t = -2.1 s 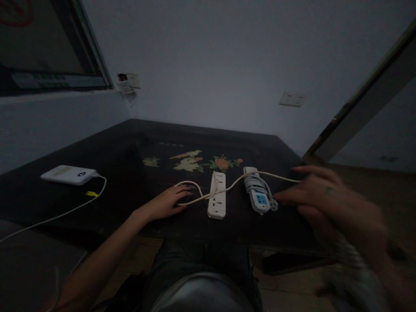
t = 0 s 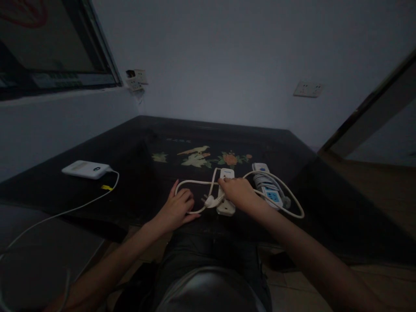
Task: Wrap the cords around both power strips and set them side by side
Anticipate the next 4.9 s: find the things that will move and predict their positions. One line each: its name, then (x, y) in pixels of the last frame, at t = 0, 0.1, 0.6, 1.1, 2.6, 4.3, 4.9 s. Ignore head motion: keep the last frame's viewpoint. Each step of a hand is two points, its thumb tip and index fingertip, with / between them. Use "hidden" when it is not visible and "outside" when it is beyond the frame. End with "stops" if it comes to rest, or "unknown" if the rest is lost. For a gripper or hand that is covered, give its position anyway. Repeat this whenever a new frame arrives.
left hand: (199, 214)/(191, 210) (196, 214)/(190, 211) (186, 192)/(181, 203) (161, 182)/(162, 175) (195, 190)/(202, 180) (194, 190)/(196, 198) (181, 196)/(185, 203)
right hand: (225, 186)/(221, 185) (225, 186)/(221, 186) (230, 187)/(225, 186) (225, 194)/(222, 191) (224, 194)/(221, 190) unknown

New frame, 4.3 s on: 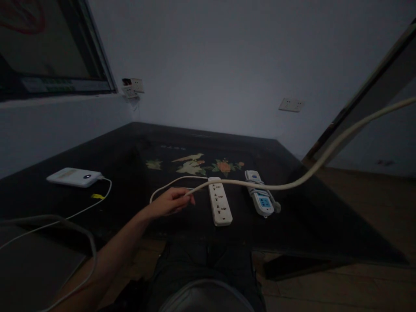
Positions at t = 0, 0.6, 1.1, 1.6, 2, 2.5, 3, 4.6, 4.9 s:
white Philips power strip with cord: (219, 201) (219, 201) (219, 200) (220, 200) (220, 200) (220, 200) (212, 198) (205, 190) (205, 188)
left hand: (191, 197)/(193, 204) (179, 203)/(181, 210) (198, 218)/(201, 222) (218, 212)/(222, 210) (215, 200)/(215, 188) (225, 194)/(222, 182) (222, 195)/(221, 179) (209, 193)/(201, 186) (210, 189)/(206, 182)

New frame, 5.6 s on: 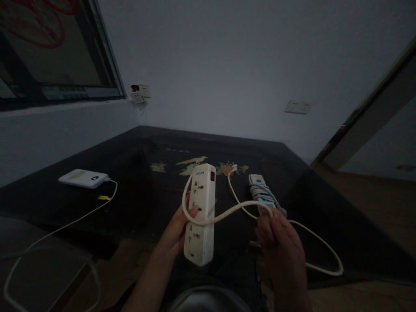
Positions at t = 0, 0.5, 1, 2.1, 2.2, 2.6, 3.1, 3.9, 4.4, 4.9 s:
white Philips power strip with cord: (202, 213) (197, 224) (190, 228) (187, 224) (187, 226) (191, 228) (197, 225) (205, 208) (205, 212) (221, 236)
left hand: (200, 208)/(205, 195) (201, 223)/(197, 193) (183, 202)/(206, 209) (181, 199)/(203, 209) (180, 200)/(205, 208) (184, 209)/(206, 207) (200, 220)/(209, 204) (205, 213)/(207, 196) (200, 217)/(210, 203) (196, 245)/(219, 228)
right hand: (269, 213)/(257, 212) (284, 213)/(283, 230) (274, 212)/(271, 220) (225, 224)/(229, 228) (226, 224)/(230, 227) (233, 219)/(233, 225) (236, 204)/(234, 212) (240, 199)/(239, 205) (246, 205)/(246, 214) unknown

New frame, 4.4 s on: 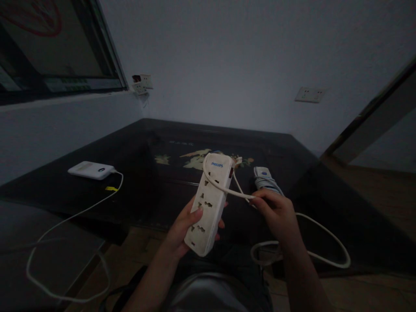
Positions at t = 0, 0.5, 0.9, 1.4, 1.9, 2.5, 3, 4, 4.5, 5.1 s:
white Philips power strip with cord: (209, 204) (225, 228) (228, 215) (218, 192) (212, 204) (215, 211) (222, 232) (215, 196) (211, 198) (216, 213)
left hand: (204, 208)/(213, 195) (200, 236)/(223, 220) (215, 228)/(227, 213) (210, 208)/(213, 194) (210, 209)/(213, 200) (199, 221)/(217, 211) (196, 243)/(213, 230) (209, 207)/(211, 199) (206, 202)/(215, 197) (197, 224)/(219, 222)

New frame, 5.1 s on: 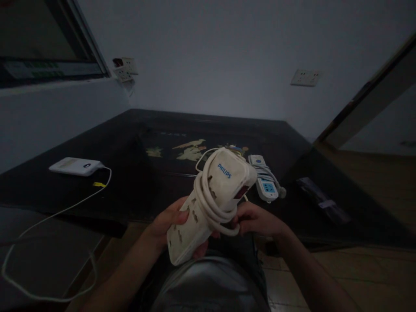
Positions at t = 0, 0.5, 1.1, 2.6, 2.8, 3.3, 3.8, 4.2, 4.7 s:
white Philips power strip with cord: (208, 204) (215, 229) (227, 220) (184, 178) (182, 175) (167, 157) (166, 159) (174, 167) (234, 224)
left hand: (187, 216)/(211, 212) (184, 236)/(209, 230) (210, 233)/(214, 223) (181, 190)/(169, 165) (178, 190)/(163, 161) (165, 175)/(136, 142) (159, 167)/(161, 144) (161, 169)/(182, 166) (188, 245)/(213, 226)
right hand: (236, 233)/(237, 233) (228, 211)/(234, 213) (227, 191)/(229, 193) (209, 203)/(212, 214) (207, 201)/(214, 212) (195, 162)/(201, 164) (206, 164)/(211, 174) (229, 173)/(236, 192) (237, 208)/(251, 202)

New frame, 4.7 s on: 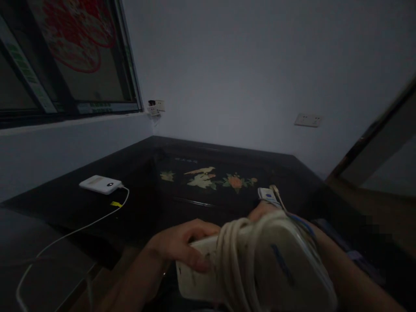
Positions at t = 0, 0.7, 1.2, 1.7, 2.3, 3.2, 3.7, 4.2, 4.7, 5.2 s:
white Philips power strip with cord: (247, 264) (250, 215) (238, 185) (224, 193) (216, 204) (215, 202) (213, 203) (258, 258) (254, 227) (236, 196)
left hand: (206, 280)/(226, 263) (244, 229)/(246, 222) (232, 205)/(226, 183) (217, 208)/(216, 186) (204, 218)/(216, 202) (202, 218)/(213, 201) (201, 209)/(213, 202) (208, 275)/(229, 226) (240, 239)/(238, 219) (231, 212)/(229, 194)
right hand: (250, 246)/(264, 242) (263, 213)/(268, 219) (289, 257)/(258, 232) (292, 290)/(263, 273) (285, 244)/(291, 265) unknown

